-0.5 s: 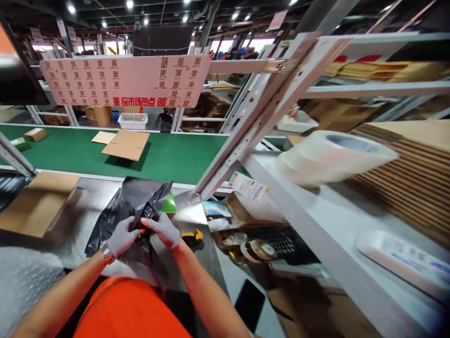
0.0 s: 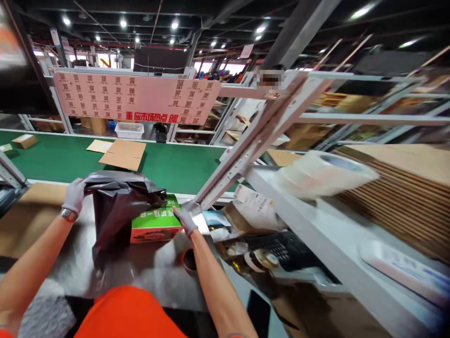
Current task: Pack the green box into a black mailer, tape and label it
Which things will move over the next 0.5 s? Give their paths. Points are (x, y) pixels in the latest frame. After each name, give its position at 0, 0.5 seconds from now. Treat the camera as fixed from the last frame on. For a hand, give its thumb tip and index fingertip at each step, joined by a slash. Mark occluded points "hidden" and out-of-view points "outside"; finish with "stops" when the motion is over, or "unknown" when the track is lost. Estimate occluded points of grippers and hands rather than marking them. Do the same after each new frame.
black plastic mailer: (134, 205) (113, 173)
green box: (157, 221) (156, 232)
right hand: (173, 203)/(174, 201) (173, 230)/(189, 222)

